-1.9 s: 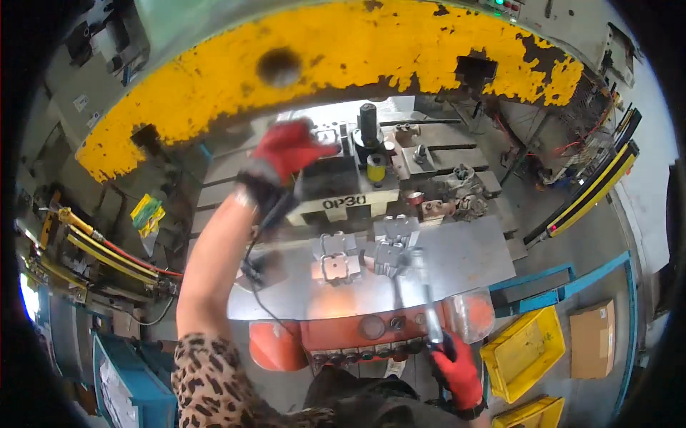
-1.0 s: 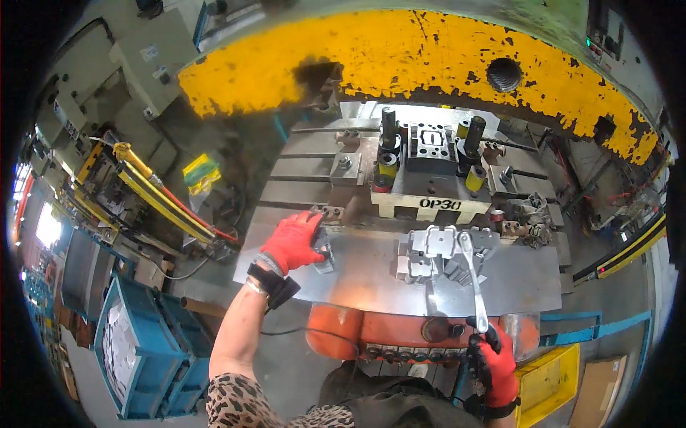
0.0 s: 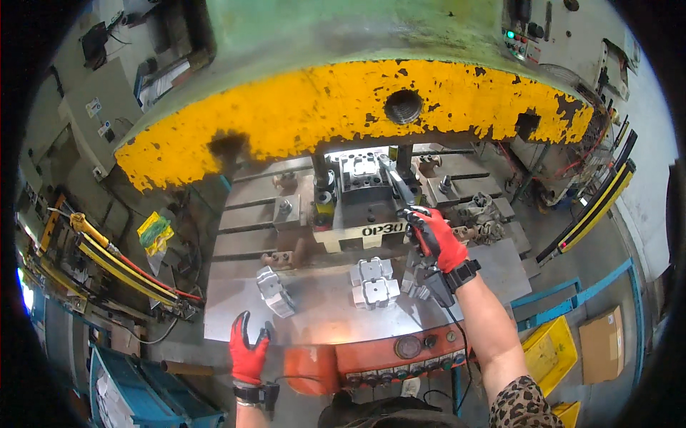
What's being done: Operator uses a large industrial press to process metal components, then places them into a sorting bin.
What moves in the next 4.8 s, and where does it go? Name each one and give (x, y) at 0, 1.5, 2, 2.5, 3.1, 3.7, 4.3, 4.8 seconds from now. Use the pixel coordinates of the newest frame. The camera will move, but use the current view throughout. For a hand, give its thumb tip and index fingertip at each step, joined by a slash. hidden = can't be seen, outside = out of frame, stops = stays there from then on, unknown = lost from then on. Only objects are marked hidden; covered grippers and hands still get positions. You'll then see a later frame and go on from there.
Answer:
long metal tongs: (398, 184) hidden hidden hidden (512, 337) (503, 351) (529, 351) (376, 328)
stamped metal plate: (363, 166) (361, 166) (361, 166) (361, 166) (361, 166) (349, 173) (336, 179) (269, 279)
left hand: (267, 339)/(246, 314) (311, 358)/(301, 348) (310, 355)/(301, 347) (304, 368)/(297, 366) (361, 193)/(331, 178) (344, 147)/(327, 143) (338, 181)/(312, 171) (279, 293)/(256, 261)
right hand: (411, 213)/(404, 217) (490, 325)/(491, 321) (485, 334)/(484, 327) (489, 336)/(482, 335) (499, 362)/(501, 360) (475, 382)/(487, 374) (494, 393)/(509, 379) (404, 372)/(404, 345)

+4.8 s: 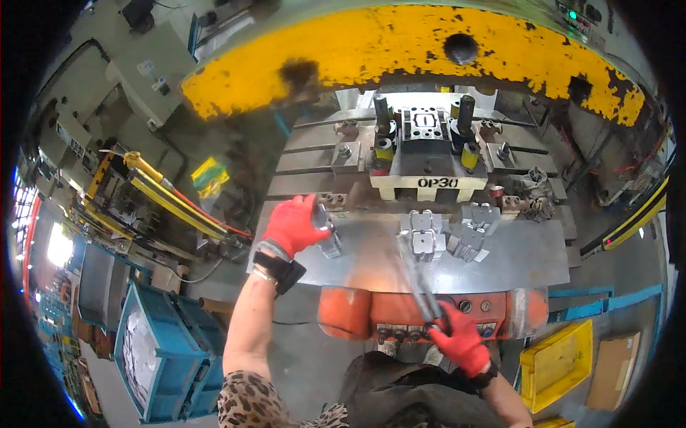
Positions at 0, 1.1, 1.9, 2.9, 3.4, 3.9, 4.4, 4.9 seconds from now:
long metal tongs: (416, 280) (390, 272) stops
stack of stamped metal plates: (329, 242) (325, 234) (333, 263) outside outside outside outside outside
left hand: (328, 232)/(310, 199) (315, 222)/(323, 219) (300, 268)/(311, 253) outside outside outside/(535, 427) outside (523, 403)/(530, 383)
right hand: (433, 332)/(439, 304) (356, 299)/(365, 271) (360, 264)/(352, 253) outside outside outside outside outside

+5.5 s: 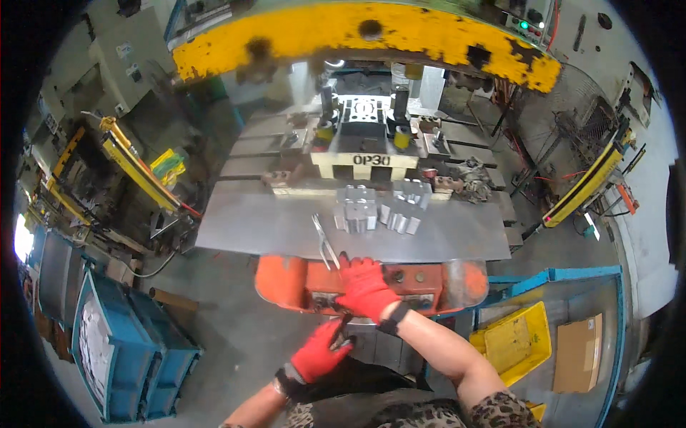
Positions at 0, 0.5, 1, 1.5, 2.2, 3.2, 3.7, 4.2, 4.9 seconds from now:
long metal tongs: (325, 242) (308, 227) (395, 237) (392, 237) (396, 135) (392, 127) (501, 229) hidden hidden
stamped metal plate: (357, 211) (357, 211) (357, 211) (349, 201) (366, 111) stops
left hand: (351, 346)/(345, 318) (287, 273)/(286, 254) (328, 246)/(321, 229) (322, 215)/(324, 213) (293, 204)/(299, 200) (265, 235)/(268, 229) (235, 274)/(234, 267) (279, 284)/(282, 281) (276, 290)/(278, 290)
right hand: (343, 297)/(345, 263) (331, 274)/(324, 260) (416, 289)/(420, 262) (412, 291)/(415, 263) (393, 161)/(397, 161) (396, 157)/(401, 151) (476, 273)/(484, 262) (464, 305)/(468, 296) (462, 297)/(464, 290)

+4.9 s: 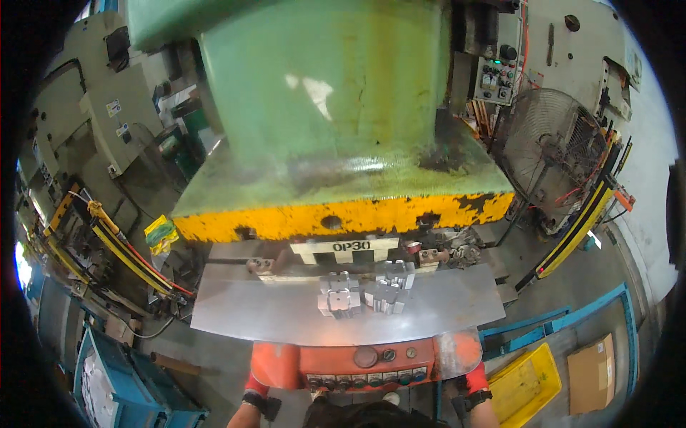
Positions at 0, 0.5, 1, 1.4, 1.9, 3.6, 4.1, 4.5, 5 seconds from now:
long metal tongs: hidden hidden (493, 369) (417, 339) (366, 325) (362, 202) (359, 209) (508, 355) hidden
stamped metal plate: (339, 193) (339, 193) (341, 188) (343, 185) (273, 306) stops
stamped metal plate: (340, 301) (340, 301) (340, 301) (340, 301) (338, 298) (341, 190) stops
left hand: (273, 365)/(276, 365) (246, 339)/(238, 336) (354, 186)/(335, 186) (357, 176)/(335, 176) (285, 310)/(259, 295) (278, 327)/(259, 310) (269, 330)/(251, 311) (260, 365)/(261, 362) (282, 357)/(286, 357)
right hand: (460, 357)/(461, 350) (474, 369)/(474, 367) (474, 393)/(485, 388) (418, 390)/(429, 370) (381, 367)/(387, 344) (366, 225)/(375, 228) (369, 240)/(379, 233) (486, 371)/(492, 367) (458, 361)/(462, 347)

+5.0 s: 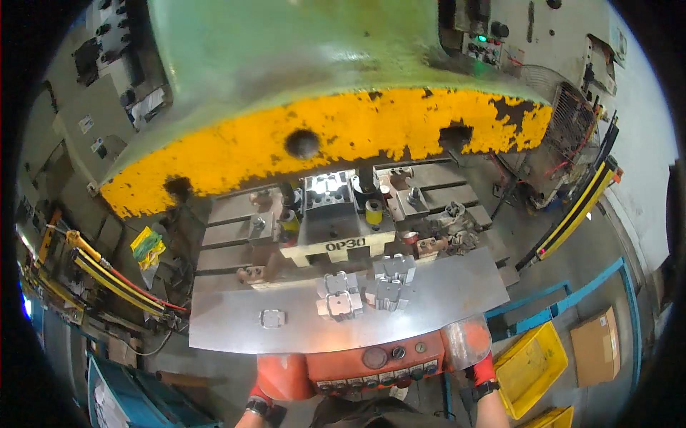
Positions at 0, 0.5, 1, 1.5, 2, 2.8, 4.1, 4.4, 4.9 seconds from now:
long metal tongs: hidden hidden hidden (396, 337) (369, 323) (417, 308) (354, 202) (369, 213) hidden
stamped metal plate: (326, 186) (326, 186) (326, 186) hidden hidden (280, 316) (282, 316) (273, 313) (273, 313)
stamped metal plate: (340, 304) (340, 304) (340, 304) (340, 304) (335, 296) (371, 279) (324, 184) stops
left hand: (287, 363)/(290, 362) (284, 362)/(288, 364) (258, 272)/(246, 258) (349, 181)/(328, 179) (349, 170)/(330, 172) (289, 324)/(264, 309) (290, 330)/(272, 297) (258, 343)/(237, 316) (298, 365)/(290, 352)
right hand: (465, 348)/(467, 333) (466, 344)/(466, 334) (480, 353)/(483, 346) (413, 380)/(416, 362) (384, 368)/(382, 353) (431, 353)/(421, 345) (355, 225)/(357, 233) (381, 253)/(389, 242) (473, 361)/(476, 356)

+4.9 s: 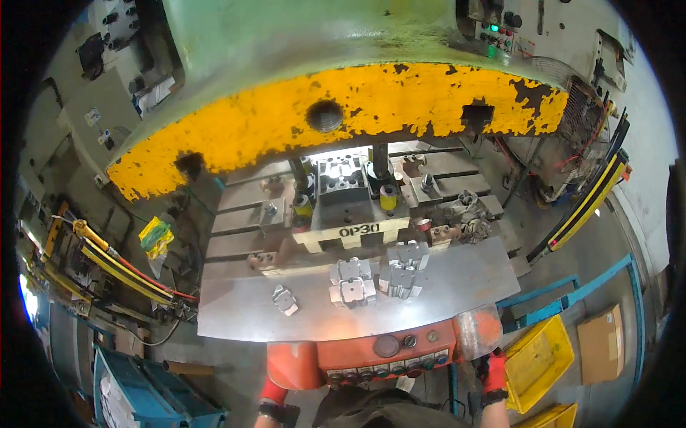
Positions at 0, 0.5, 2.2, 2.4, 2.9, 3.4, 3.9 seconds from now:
long metal tongs: hidden hidden (422, 303) (431, 309) (449, 303) (422, 295) (380, 204)
stamped metal plate: (340, 169) (340, 169) hidden hidden (271, 264) (292, 300) (287, 304)
stamped metal plate: (353, 290) (353, 290) (385, 269) (397, 273) (410, 269) (382, 260) (346, 177)
left hand: (308, 354)/(300, 341) (306, 352)/(297, 340) (361, 161)/(339, 157) (363, 158)/(339, 159) (279, 276)/(269, 256) (299, 315)/(285, 282) (296, 323)/(276, 287)
right hand: (482, 353)/(484, 347) (477, 332)/(477, 324) (432, 357)/(430, 340) (438, 364)/(440, 348) (459, 348)/(451, 336) (434, 346)/(427, 331) (388, 255)/(385, 248)

